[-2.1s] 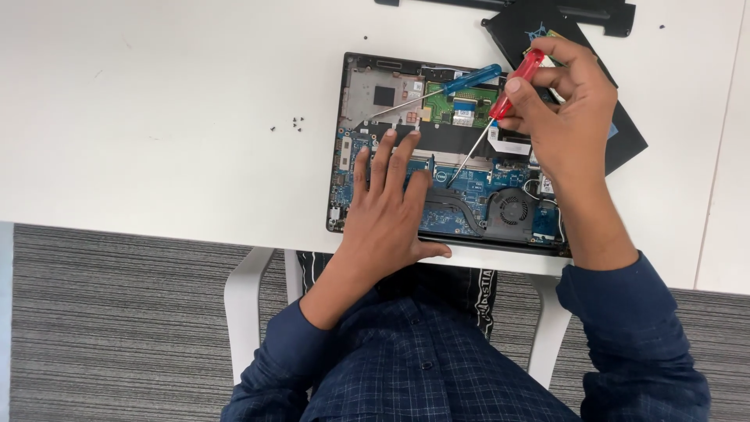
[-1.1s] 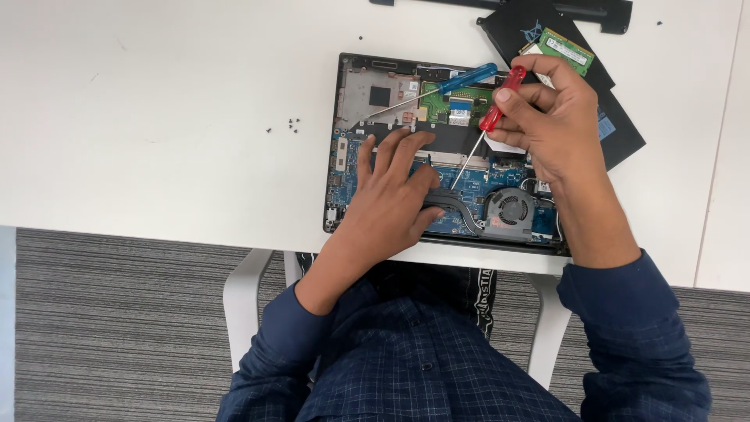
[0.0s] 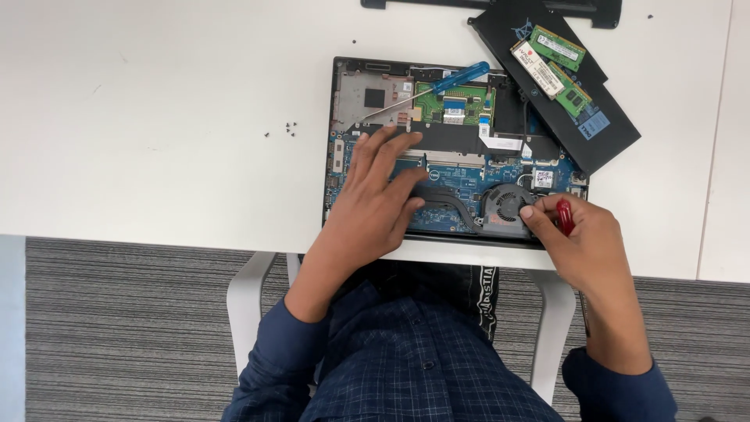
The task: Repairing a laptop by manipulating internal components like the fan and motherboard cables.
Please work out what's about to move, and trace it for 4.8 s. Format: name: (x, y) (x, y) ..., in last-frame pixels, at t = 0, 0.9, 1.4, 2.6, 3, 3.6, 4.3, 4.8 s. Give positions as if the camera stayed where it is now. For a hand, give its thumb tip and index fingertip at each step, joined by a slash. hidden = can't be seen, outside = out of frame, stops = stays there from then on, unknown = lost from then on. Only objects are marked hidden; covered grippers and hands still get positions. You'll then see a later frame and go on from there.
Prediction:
red-handled screwdriver: (566, 220) (567, 216) (574, 216) (562, 213) (562, 200) (571, 218) (570, 214) (565, 200)
left hand: (424, 209)/(422, 185) (407, 238)/(356, 150) (409, 236)/(358, 150) (418, 208)/(411, 186) stops
right hand: (526, 212)/(531, 219) (526, 207)/(530, 214) (533, 202)/(535, 207) (524, 203)/(533, 208) (527, 190)/(535, 194) (531, 205)/(533, 213) (530, 201)/(532, 210) (530, 189)/(535, 194)

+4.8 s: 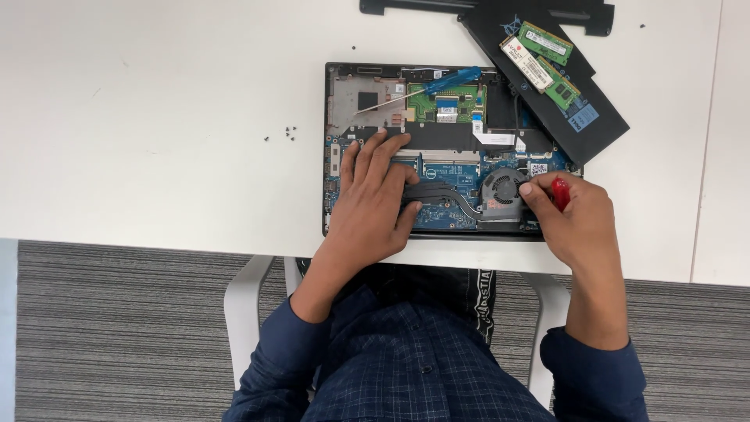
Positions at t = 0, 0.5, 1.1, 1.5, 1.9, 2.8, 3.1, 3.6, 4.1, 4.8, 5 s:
red-handled screwdriver: (561, 197) (566, 223) (560, 238) (552, 236) (580, 222) (438, 186) (442, 180) (440, 177) (447, 132) (475, 140) (459, 144)
blue-handled screwdriver: (425, 89) (425, 89) (425, 89) (425, 89) (425, 89) (425, 89) (425, 89) (425, 89) (428, 90) (429, 101) (464, 143)
cooling fan with heat pipe: (500, 195) (501, 210) (499, 224) (497, 226) (488, 228) stops
left hand: (414, 207)/(409, 184) (413, 211)/(411, 187) (412, 214)/(414, 190) (413, 215)/(419, 193) (376, 205)/(394, 183) (402, 208)/(415, 196) (403, 202)/(416, 189) (407, 198)/(420, 185) (360, 112)/(358, 96) (359, 150)/(357, 150) (387, 176)/(384, 177)
right hand: (526, 186)/(531, 192) (527, 208)/(528, 218) (523, 224)/(526, 235) (522, 226)/(531, 237) (534, 213)/(548, 217) (430, 194)/(432, 127) (421, 183)/(447, 130) (416, 185)/(433, 139) (441, 143)/(442, 118) (436, 142)/(451, 101) (489, 132)/(494, 72)

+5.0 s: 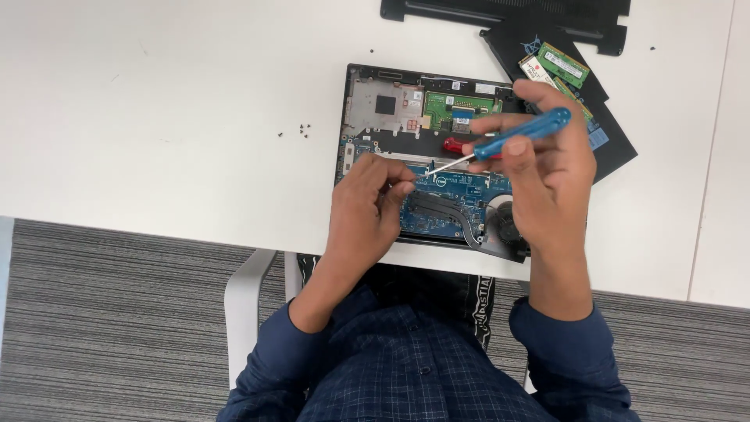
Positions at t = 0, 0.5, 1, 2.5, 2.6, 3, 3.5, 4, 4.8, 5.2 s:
blue-handled screwdriver: (483, 152) (453, 194) (441, 197) (436, 205) (437, 205) (442, 204) hidden hidden hidden hidden
left hand: (405, 178)/(401, 178) (427, 206)/(433, 202) (421, 206)/(426, 203) (414, 209)/(427, 200) (414, 210)/(426, 201) (407, 209)/(415, 202) (413, 205)/(425, 174) (414, 215)/(432, 190) (411, 216)/(423, 195) (406, 216)/(421, 195)
right hand: (515, 142)/(520, 87) (447, 206)/(461, 168) (435, 207)/(444, 178) (438, 209)/(448, 191) (440, 208)/(448, 191) (443, 213)/(423, 202) (449, 208)/(448, 236) (457, 228)/(482, 233) (424, 215)/(436, 243) (426, 239)/(468, 232)

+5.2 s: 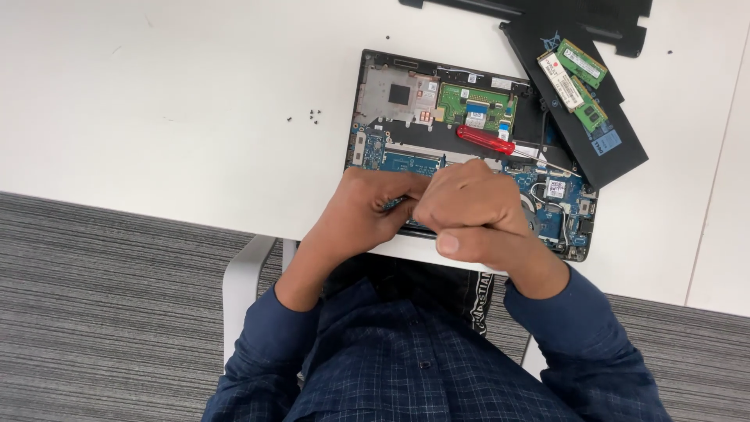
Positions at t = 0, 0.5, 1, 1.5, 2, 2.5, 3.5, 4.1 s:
blue-handled screwdriver: hidden (451, 179) (443, 211) (441, 198) (447, 196) (434, 170) (465, 196) (466, 194)
cooling fan with heat pipe: (529, 219) (529, 219) (529, 219) (529, 219) (529, 219) (529, 219) (513, 232) (513, 226)
left hand: (416, 207)/(433, 187) (423, 196)/(429, 179) (425, 200)/(433, 185) (432, 202)/(431, 191) (428, 201)/(437, 182) (428, 194)/(432, 178) (450, 220)/(453, 189) (451, 217)/(448, 190)
right hand: (443, 231)/(484, 227) (418, 195)/(444, 166) (443, 213)/(434, 193) (482, 188)/(450, 187) (436, 216)/(447, 189) (540, 184)/(547, 159) (502, 263)/(531, 210) (500, 262)/(526, 202)

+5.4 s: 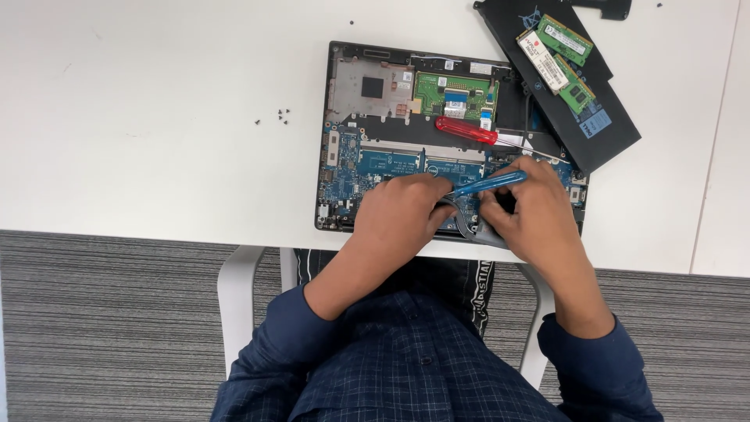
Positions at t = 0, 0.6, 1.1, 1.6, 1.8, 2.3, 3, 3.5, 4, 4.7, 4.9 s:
blue-handled screwdriver: (464, 190) (462, 191) (463, 190) (462, 189) (460, 189) (477, 187) (480, 191) (479, 183) (484, 174) (458, 169) (456, 169)
left hand: (452, 212)/(444, 195) (451, 211)/(444, 195) (449, 212)/(444, 193) (451, 211)/(445, 192) (450, 213)/(445, 194) (458, 202)/(457, 191) (466, 199)/(458, 197) (464, 195)/(458, 193) (465, 184)/(463, 185) (463, 201)/(470, 206) (462, 199)/(470, 206)
right hand: (481, 201)/(493, 198) (481, 199)/(494, 190) (481, 199)/(496, 188) (480, 197)/(495, 189) (483, 196)/(495, 193) (490, 262)/(527, 200) (497, 245)/(519, 203) (488, 204)/(487, 186) (487, 197)/(489, 192) stops

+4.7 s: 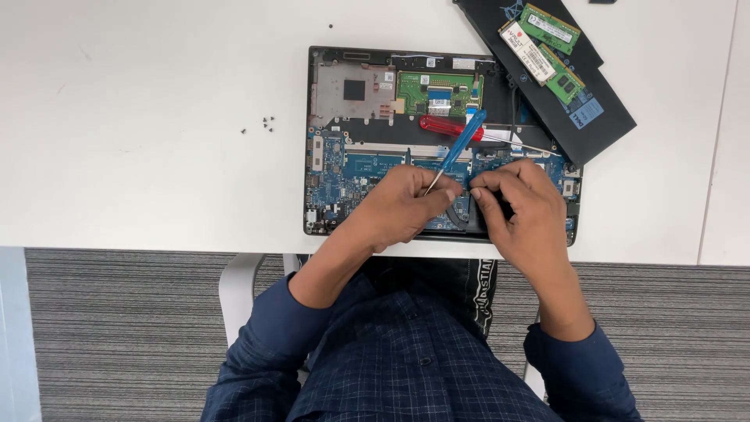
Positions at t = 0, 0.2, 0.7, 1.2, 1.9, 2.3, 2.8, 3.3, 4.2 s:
blue-handled screwdriver: (448, 163) (446, 163) (434, 111) (385, 98) stops
left hand: (453, 196)/(462, 201) (451, 194)/(461, 200) (442, 137)/(445, 147) (375, 112)/(368, 115) (447, 171)/(444, 173) (439, 171)/(456, 195) (439, 175)/(457, 194) (451, 190)/(458, 186) (456, 196)/(453, 190)
right hand: (476, 190)/(480, 183) (475, 190)/(477, 181) (506, 127)/(506, 110) (464, 136)/(467, 112) (529, 166)/(530, 165) (525, 168)/(528, 166) (510, 173)/(512, 169) (474, 190)/(473, 181) (469, 194)/(472, 186)

